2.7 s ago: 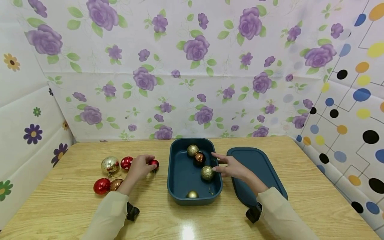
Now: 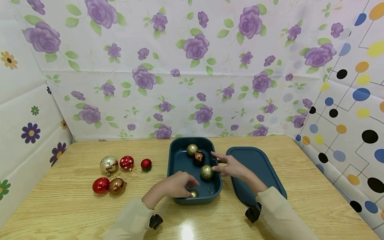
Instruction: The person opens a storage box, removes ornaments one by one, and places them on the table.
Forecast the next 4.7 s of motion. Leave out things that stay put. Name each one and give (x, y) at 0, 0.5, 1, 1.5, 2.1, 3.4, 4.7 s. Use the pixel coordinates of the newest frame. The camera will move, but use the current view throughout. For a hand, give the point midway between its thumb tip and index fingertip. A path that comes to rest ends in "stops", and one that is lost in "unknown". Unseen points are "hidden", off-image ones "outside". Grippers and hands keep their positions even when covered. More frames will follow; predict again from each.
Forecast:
small smooth gold ornament: (193, 195) (193, 194) (193, 194) (188, 185) (165, 171) (148, 175) (149, 175)
left hand: (194, 189) (192, 191) (192, 191) (188, 183) (165, 168) (148, 171) (149, 164)

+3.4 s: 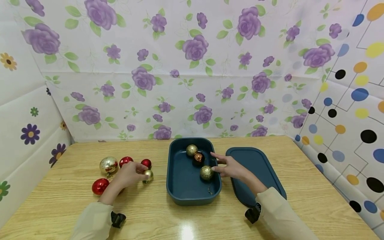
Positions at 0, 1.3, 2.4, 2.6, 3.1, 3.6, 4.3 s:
glittery gold ornament: (206, 173) (206, 173) (206, 173) (207, 173) (207, 174) (205, 174) (172, 165)
left hand: (148, 172) (149, 165) (206, 168) (207, 169) (207, 171) (204, 171) (172, 162)

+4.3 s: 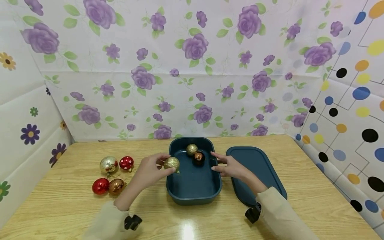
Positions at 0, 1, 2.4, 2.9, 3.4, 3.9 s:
glittery gold ornament: (172, 165) (141, 183) (141, 186) stops
left hand: (172, 162) (142, 180) (141, 181) (146, 171) (176, 157) (195, 157)

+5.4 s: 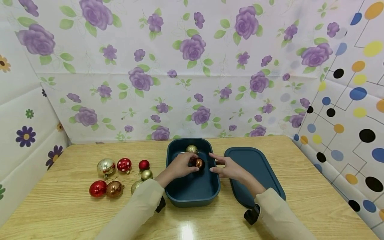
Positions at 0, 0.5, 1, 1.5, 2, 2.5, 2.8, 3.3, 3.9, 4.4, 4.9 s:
shiny copper ornament: (198, 163) (190, 156) (153, 152) (133, 165) (132, 172) (133, 175) stops
left hand: (197, 161) (187, 155) (151, 151) (131, 162) (131, 170) (131, 173) (130, 173) (130, 173) (130, 165) (155, 154) (181, 152)

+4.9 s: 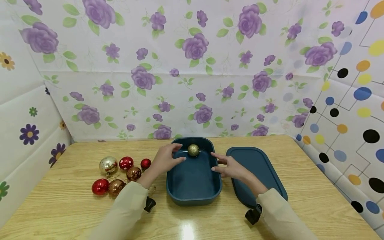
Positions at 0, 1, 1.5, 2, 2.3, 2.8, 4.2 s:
glittery gold ornament: (193, 150) (194, 152) (203, 159) (206, 169) (205, 168) (182, 159) (115, 172)
left hand: (182, 151) (193, 151) (197, 159) (204, 166) (203, 166) (180, 157) (114, 171)

